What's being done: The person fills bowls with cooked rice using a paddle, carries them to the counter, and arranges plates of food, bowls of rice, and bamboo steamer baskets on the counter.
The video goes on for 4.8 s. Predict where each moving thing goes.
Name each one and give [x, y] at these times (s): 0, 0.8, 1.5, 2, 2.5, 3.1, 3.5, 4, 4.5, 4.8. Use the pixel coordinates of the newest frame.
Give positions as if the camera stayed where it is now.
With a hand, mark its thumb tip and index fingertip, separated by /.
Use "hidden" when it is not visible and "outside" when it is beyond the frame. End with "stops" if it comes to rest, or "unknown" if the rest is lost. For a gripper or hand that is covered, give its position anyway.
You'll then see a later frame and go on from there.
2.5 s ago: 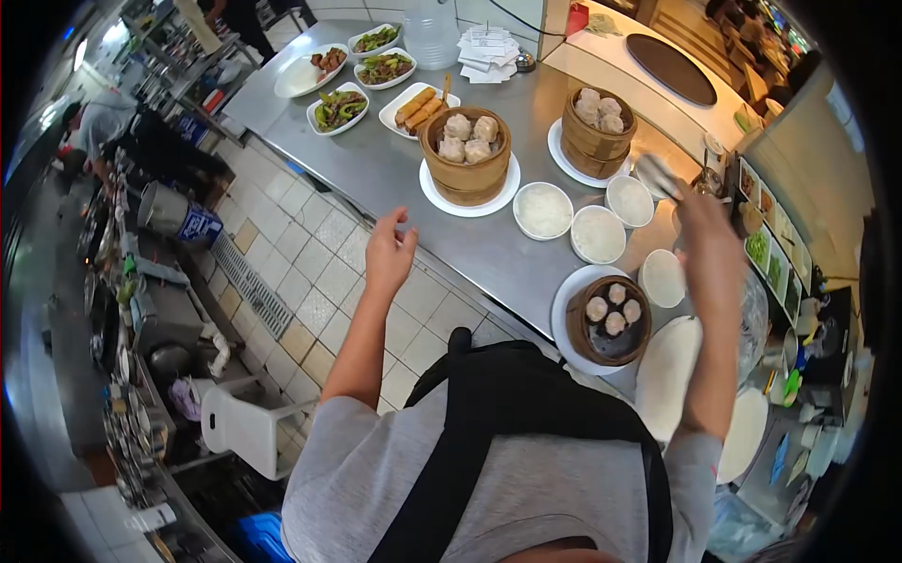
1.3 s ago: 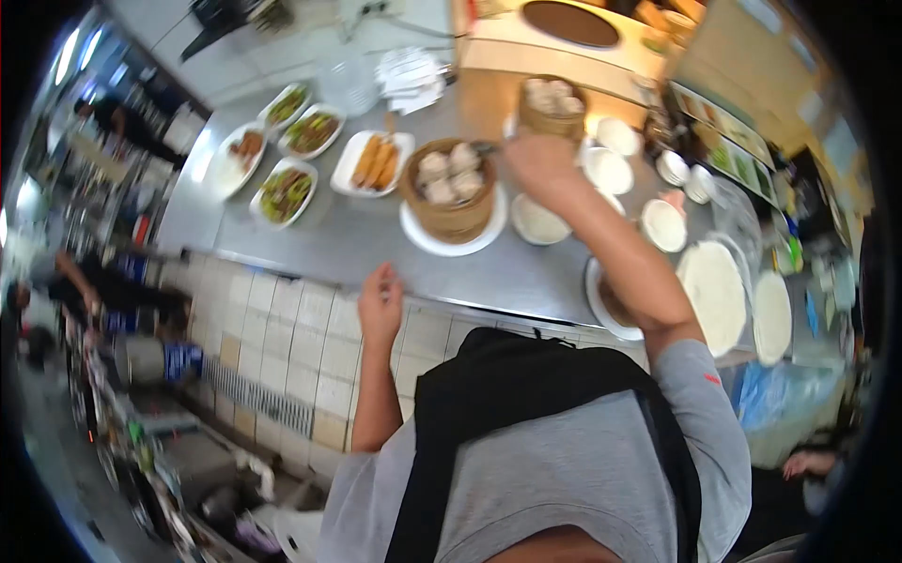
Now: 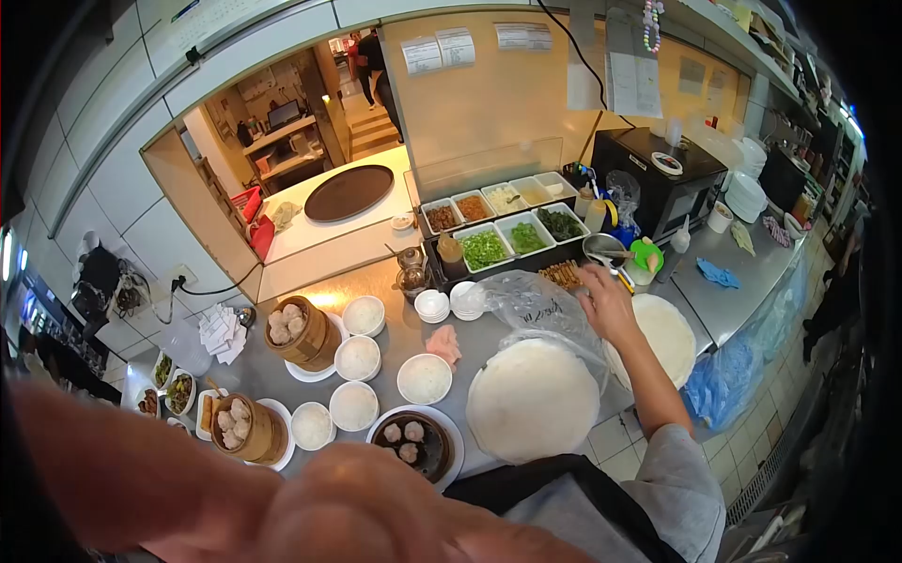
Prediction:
left hand: outside/[138, 347] outside/[178, 322] unknown
right hand: [584, 297]/[580, 273] [580, 352]/[585, 320] [575, 367]/[583, 330] [617, 336]/[620, 313] unknown

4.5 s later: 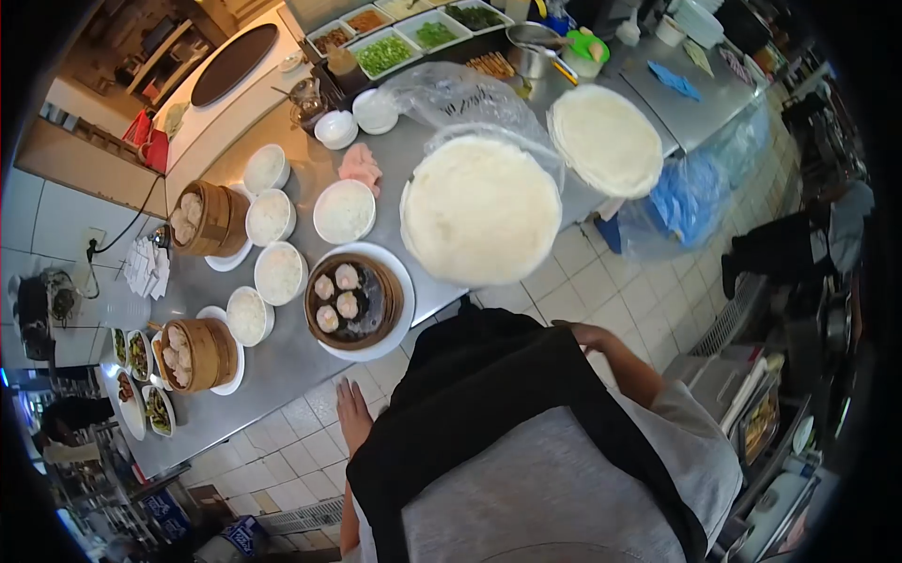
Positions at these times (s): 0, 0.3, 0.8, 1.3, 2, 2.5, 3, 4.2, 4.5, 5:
dark-lined bamboo steamer with four dumplings: [352, 300] [352, 300] [352, 300] [352, 300] [352, 300] [352, 300] [352, 300] [215, 158] [210, 114] [221, 108]
round white plate: [366, 305] [366, 305] [366, 305] [366, 305] [366, 305] [366, 305] [366, 305] [238, 169] [227, 124] [236, 121]
wooden clothespin: hidden hidden hidden hidden hidden [544, 273] [429, 248] [255, 89] [224, 62] [237, 57]
left hand: [377, 402]/[354, 382] [387, 364]/[369, 358] [419, 393]/[405, 366] [421, 396]/[408, 367] [422, 398]/[410, 369] [421, 395]/[401, 365] [365, 385]/[361, 376] [212, 219]/[207, 205] [213, 157]/[208, 151] [221, 150]/[215, 144]
right hand: [552, 330]/[552, 330] [510, 364]/[515, 352] [531, 279]/[509, 275] [549, 281]/[519, 272] [555, 268]/[526, 259] [548, 281]/[545, 275] [451, 248]/[453, 249] [376, 151]/[364, 145] [417, 152]/[408, 148] [347, 174]/[336, 169]

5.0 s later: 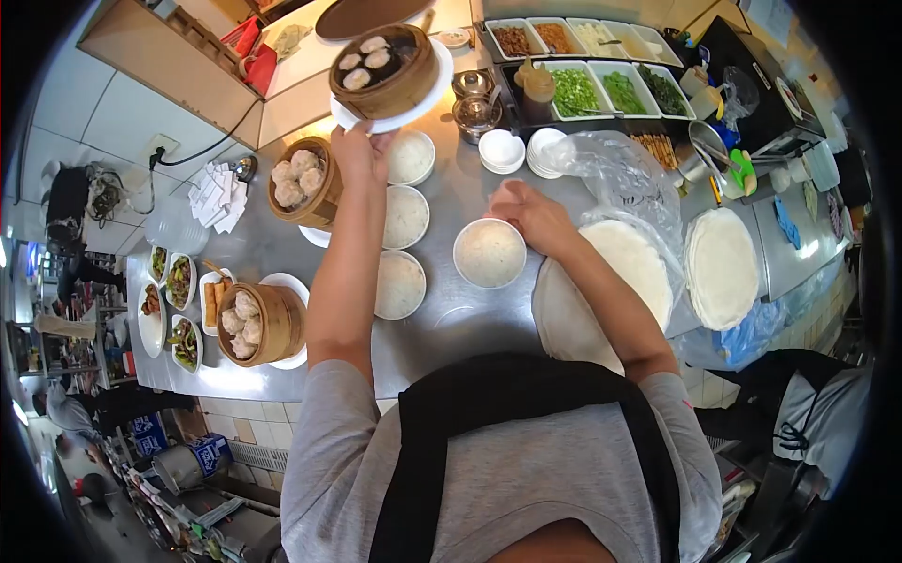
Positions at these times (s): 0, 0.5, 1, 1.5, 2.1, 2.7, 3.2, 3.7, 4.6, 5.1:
dark-lined bamboo steamer with four dumplings: [383, 70] [441, 102] [420, 88] [369, 57] [392, 60] stops
round white plate: [395, 93] [447, 127] [432, 110] [374, 77] [397, 75] [402, 69] stops
pink cloth: [505, 201] [474, 180] [556, 153] [551, 210] [551, 218] stops
wooden clothespin: [427, 21] [503, 59] [488, 39] [378, 22] [395, 29] [405, 25] stops
left hand: [369, 121]/[360, 109] [409, 166]/[400, 146] [389, 148]/[379, 125] [374, 81]/[354, 80] [390, 85]/[384, 80] [436, 327]/[419, 316] [446, 327]/[433, 317] [442, 335]/[434, 327] [397, 380]/[379, 379] [400, 377]/[383, 378]
right hand: [508, 217]/[499, 206] [509, 160]/[507, 151] [587, 135]/[582, 129] [547, 237]/[548, 229] [623, 142]/[613, 117] unknown

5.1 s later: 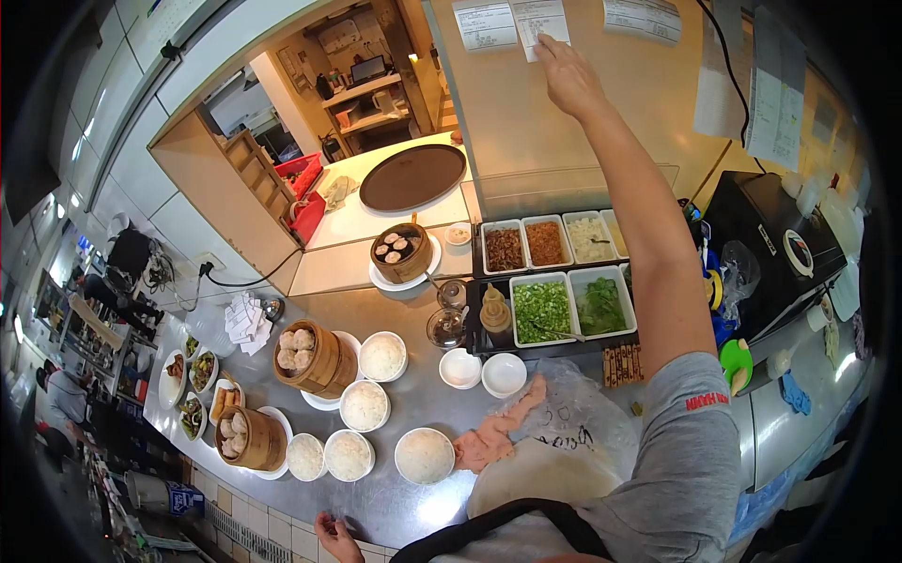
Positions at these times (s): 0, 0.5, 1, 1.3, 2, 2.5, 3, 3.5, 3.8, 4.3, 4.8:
right hand: [556, 66]/[538, 46] [564, 71]/[541, 49] [557, 69]/[542, 50] [557, 67]/[541, 49] [553, 57]/[532, 34] [545, 53]/[529, 27] [544, 56]/[521, 33] [549, 74]/[535, 48] [552, 218]/[537, 200] [443, 545]/[427, 521] outside

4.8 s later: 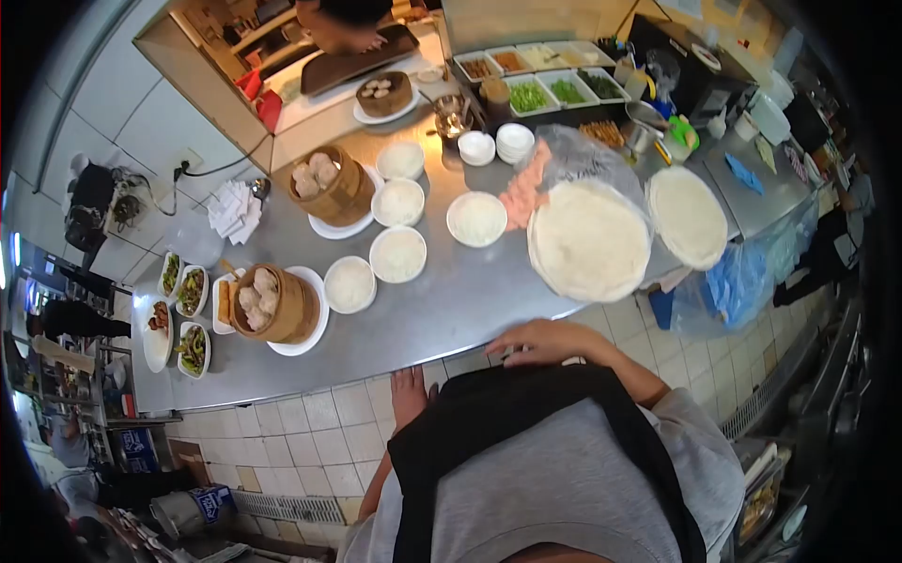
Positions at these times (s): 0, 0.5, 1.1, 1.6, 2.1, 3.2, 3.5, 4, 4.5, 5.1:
round white plate: [345, 221] [345, 221] [345, 221] [345, 221] [345, 221] [345, 221] [345, 221] [345, 221] [345, 221] [326, 206]
wooden clothespin: hidden hidden hidden [550, 364] [548, 358] [358, 214] [383, 154] [369, 147] [364, 163] [327, 152]
left hand: [434, 386]/[416, 362] [483, 362]/[469, 346] [547, 331]/[546, 337] [545, 329]/[548, 343] [543, 329]/[550, 345] [288, 191]/[296, 196] [283, 177]/[289, 181] [297, 182]/[304, 181] [296, 187]/[300, 181] [282, 187]/[286, 181]
right hand: [508, 365]/[490, 353] [541, 382]/[534, 375] [554, 387]/[548, 383] [554, 375]/[545, 367] [555, 371]/[552, 376] [370, 200]/[371, 190] [391, 143]/[397, 140] [367, 136]/[374, 134] [358, 152]/[371, 156] [335, 158]/[330, 156]

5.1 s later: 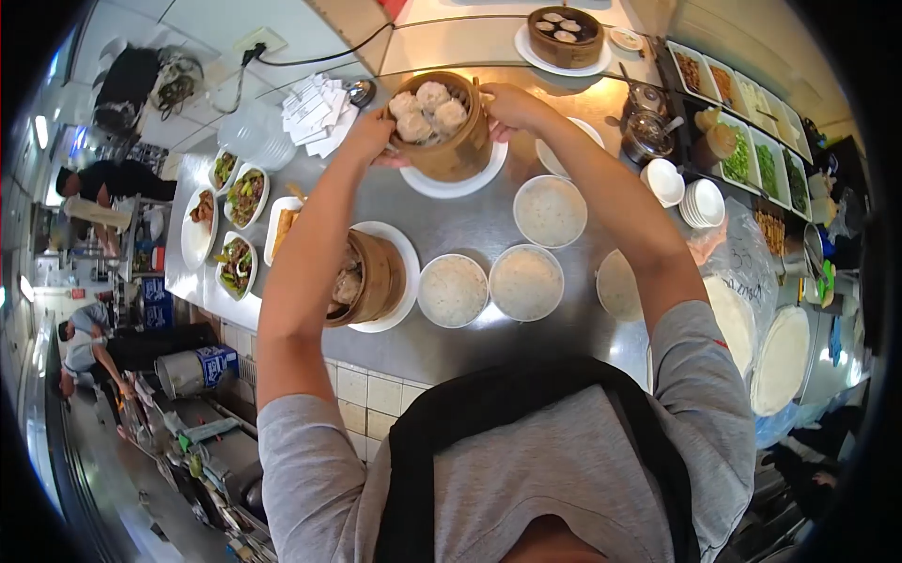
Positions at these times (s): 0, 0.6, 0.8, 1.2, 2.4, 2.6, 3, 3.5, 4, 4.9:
bamboo steamer of siomai: [434, 117] [406, 98] [406, 98] [406, 98] [413, 68] [416, 43] [404, 17] stops
bamboo steamer basket: [454, 156] [418, 139] [418, 139] [418, 139] [427, 108] [430, 75] [416, 46] [423, 42] stops
round white plate: [454, 173] [380, 191] [380, 191] [380, 191] [426, 121] [440, 82] [435, 50] stops
bamboo steamer of siomai: [348, 277] [348, 277] [331, 277] [312, 246] [377, 175] [383, 137] [392, 96] [388, 89] stops
bamboo steamer basket: [382, 277] [382, 277] [382, 277] [368, 280] [400, 208] [404, 173] [411, 130] [407, 123] stops
round white plate: [396, 283] [396, 283] [396, 283] [383, 291] [408, 219] [412, 184] [418, 141] stops
white bowl of rice: [452, 290] [452, 290] [452, 290] [452, 290] [452, 290] [452, 290] [452, 290] [452, 290] [449, 280] [489, 21]
white bowl of rice: [569, 145] [569, 145] [569, 145] [569, 145] [569, 145] [569, 145] [569, 145] [569, 145] [569, 145] [554, 84]
wooden clothespin: hidden hidden hidden hidden hidden [540, 43] [540, 43] [540, 43] [563, 68] [588, 69]
wooden clothespin: [475, 93] hidden hidden hidden [449, 94] hidden hidden hidden hidden [450, 7]
left hand: [397, 124]/[403, 111] [257, 314]/[261, 304] [341, 326]/[338, 314] [355, 323]/[337, 304] [385, 239]/[363, 222] [386, 205]/[369, 190] [390, 163]/[371, 155] [398, 294]/[401, 276] [428, 307]/[420, 280] [496, 127]/[497, 115]
right hand: [485, 107]/[475, 95] [404, 201]/[398, 190] [356, 265]/[341, 225] [337, 229]/[325, 197] [455, 140]/[459, 141] [456, 109]/[460, 111] [459, 76]/[450, 69] [574, 57]/[559, 36] [577, 77]/[585, 85] [580, 96]/[568, 82]

